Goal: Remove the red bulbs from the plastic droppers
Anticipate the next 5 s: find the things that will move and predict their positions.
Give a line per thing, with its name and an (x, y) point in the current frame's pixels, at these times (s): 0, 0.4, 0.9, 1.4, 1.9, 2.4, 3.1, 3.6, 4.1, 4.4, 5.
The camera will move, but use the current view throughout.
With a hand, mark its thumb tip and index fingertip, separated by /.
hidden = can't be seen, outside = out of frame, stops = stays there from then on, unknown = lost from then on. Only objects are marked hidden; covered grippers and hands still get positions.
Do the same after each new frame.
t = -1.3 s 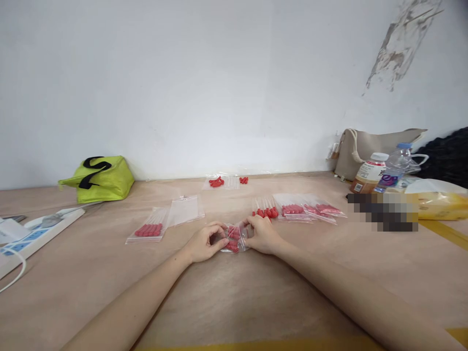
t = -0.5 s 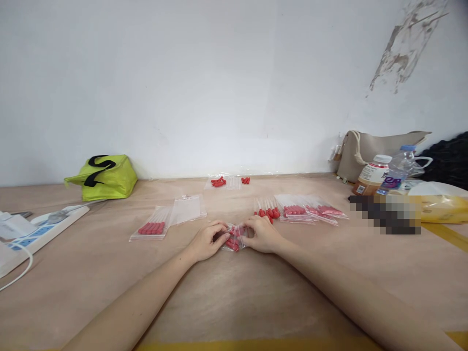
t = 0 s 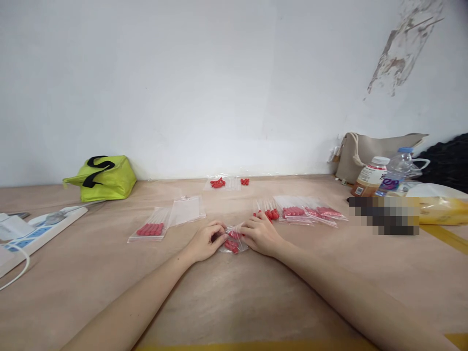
bunch of red-bulb droppers: (235, 235) (237, 236) (238, 237) (238, 238) (243, 237) (250, 236) (275, 192) (249, 212) stops
left hand: (228, 235)/(225, 242) (227, 236)/(223, 242) (227, 235)/(222, 241) (227, 235)/(223, 241) (227, 234)/(223, 241) (226, 234)/(223, 240) (228, 237)/(221, 242) (227, 237)/(221, 242) (228, 237)/(222, 242) (226, 236)/(223, 239) (226, 249)/(231, 235)
right hand: (242, 237)/(238, 233) (248, 240)/(239, 238) (251, 240)/(243, 238) (247, 246)/(238, 240) (250, 245)/(239, 235) (257, 243)/(251, 238) (278, 192)/(279, 191) (246, 218)/(246, 218) (246, 221)/(246, 218) (252, 219)/(251, 219) (240, 247)/(239, 247)

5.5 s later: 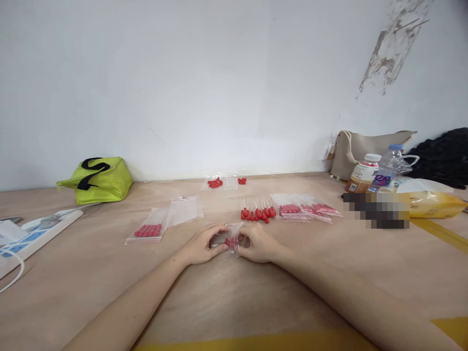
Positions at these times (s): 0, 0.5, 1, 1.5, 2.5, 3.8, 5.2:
clear zip bag: (228, 239) (229, 242) (232, 244) (230, 247) (228, 245) (181, 213) (181, 213)
clear zip bag: (149, 225) (149, 225) (149, 225) (149, 225) (149, 225) (150, 226) (228, 255)
bunch of red-bulb droppers: (232, 243) (237, 241) (254, 227) (273, 190) (257, 214) stops
left hand: (227, 247)/(231, 231) (227, 250)/(235, 229) (226, 254)/(235, 230) (238, 256)/(244, 235) (222, 229)/(224, 229) (157, 220)/(147, 218) (227, 243)/(220, 239)
right hand: (236, 247)/(235, 243) (240, 248)/(241, 244) (257, 233)/(256, 225) (280, 190)/(280, 187) (254, 218)/(254, 221) (261, 234)/(260, 237) (253, 246)/(257, 251)

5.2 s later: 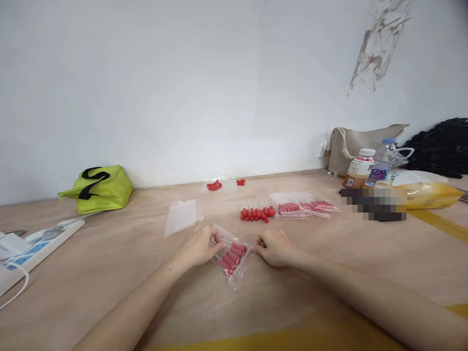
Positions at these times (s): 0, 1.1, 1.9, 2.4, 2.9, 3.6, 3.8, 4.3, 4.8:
bunch of red-bulb droppers: (229, 262) (234, 253) (234, 253) (235, 254) (235, 255) (236, 256) (234, 254) (239, 248) (251, 243)
bunch of red-bulb droppers: (237, 250) hidden hidden hidden hidden (233, 246) (228, 245) stops
left hand: (228, 244)/(221, 241) (234, 241)/(242, 232) (237, 237)/(243, 240) (240, 239)/(243, 241) (241, 239)/(240, 246) (232, 249)/(238, 234) (231, 261)/(236, 239) stops
right hand: (253, 246)/(258, 250) (248, 246)/(250, 253) (253, 244)/(247, 243) (249, 242)/(249, 249) (248, 246)/(249, 254) (245, 259)/(237, 243) (242, 263)/(238, 245) (247, 256)/(243, 245) (255, 250)/(250, 244)

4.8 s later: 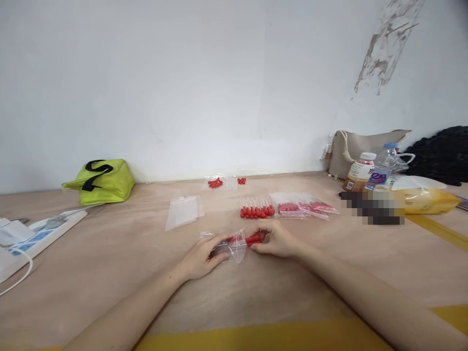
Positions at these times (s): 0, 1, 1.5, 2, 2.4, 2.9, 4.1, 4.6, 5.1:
clear zip bag: (227, 248) (219, 249) stops
bunch of red-bulb droppers: (250, 240) (234, 207) (236, 210) stops
bunch of red-bulb droppers: (229, 240) (229, 240) (229, 240) (229, 240) (229, 240) (229, 240) (229, 240) (224, 250) (229, 250)
left hand: (228, 254)/(234, 236) (233, 205)/(232, 208) (237, 208)/(234, 205) (235, 208)/(230, 206) (233, 212)/(230, 209) (230, 211)/(232, 208) (219, 262)/(225, 234) stops
right hand: (254, 247)/(249, 240) (235, 208)/(231, 206) (240, 216)/(244, 216) (257, 222)/(258, 226) (255, 225)/(257, 229) (242, 242)/(237, 243) (233, 263)/(230, 237) (228, 262)/(230, 244) (231, 264)/(233, 248)

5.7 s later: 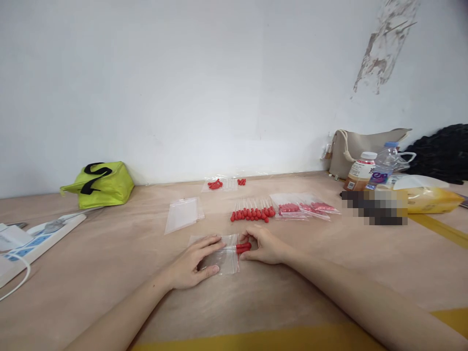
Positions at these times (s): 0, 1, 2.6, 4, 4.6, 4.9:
clear zip bag: (219, 254) (199, 260) (165, 236) stops
clear zip bag of red-bulb droppers: hidden (318, 208) (319, 205) (299, 203) (259, 245) (255, 255)
bunch of red-bulb droppers: (241, 249) (241, 205) (245, 211) stops
left hand: (216, 269)/(225, 244) (220, 254)/(227, 239) (231, 203)/(228, 208) (225, 205)/(226, 204) (208, 227)/(202, 217) (216, 234)/(216, 225)
right hand: (243, 258)/(242, 244) (239, 203)/(237, 205) (295, 205)/(295, 207) (321, 191)/(323, 195) (270, 227)/(274, 227) (266, 246)/(261, 241)

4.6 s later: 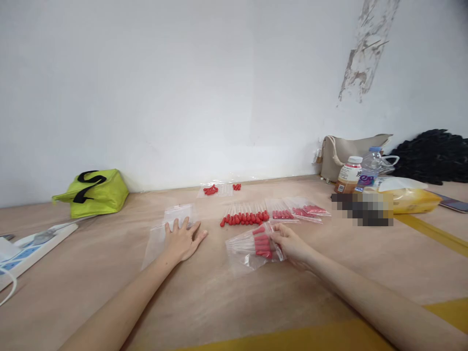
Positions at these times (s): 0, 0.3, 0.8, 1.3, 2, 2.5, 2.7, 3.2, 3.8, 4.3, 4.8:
clear zip bag of red-bulb droppers: (254, 250) (250, 260) (233, 270) (232, 270) (227, 270) (224, 270) (233, 280) (242, 255) stops
left hand: (204, 233)/(198, 223) (212, 240)/(212, 231) (236, 245)/(249, 241) (239, 248)/(243, 250) (235, 251)/(237, 253) (230, 251)/(233, 258) (229, 245)/(227, 250) (222, 242)/(220, 251) (224, 250)/(227, 251) (231, 264)/(232, 251) unknown
right hand: (264, 231)/(268, 231) (260, 250)/(256, 245) (238, 255)/(241, 236) (243, 248)/(245, 242) (244, 253)/(243, 257) (249, 248)/(248, 255) (252, 238)/(248, 241) (255, 274)/(245, 240) (259, 273)/(247, 247) (257, 266)/(247, 246) (257, 264)/(248, 247)

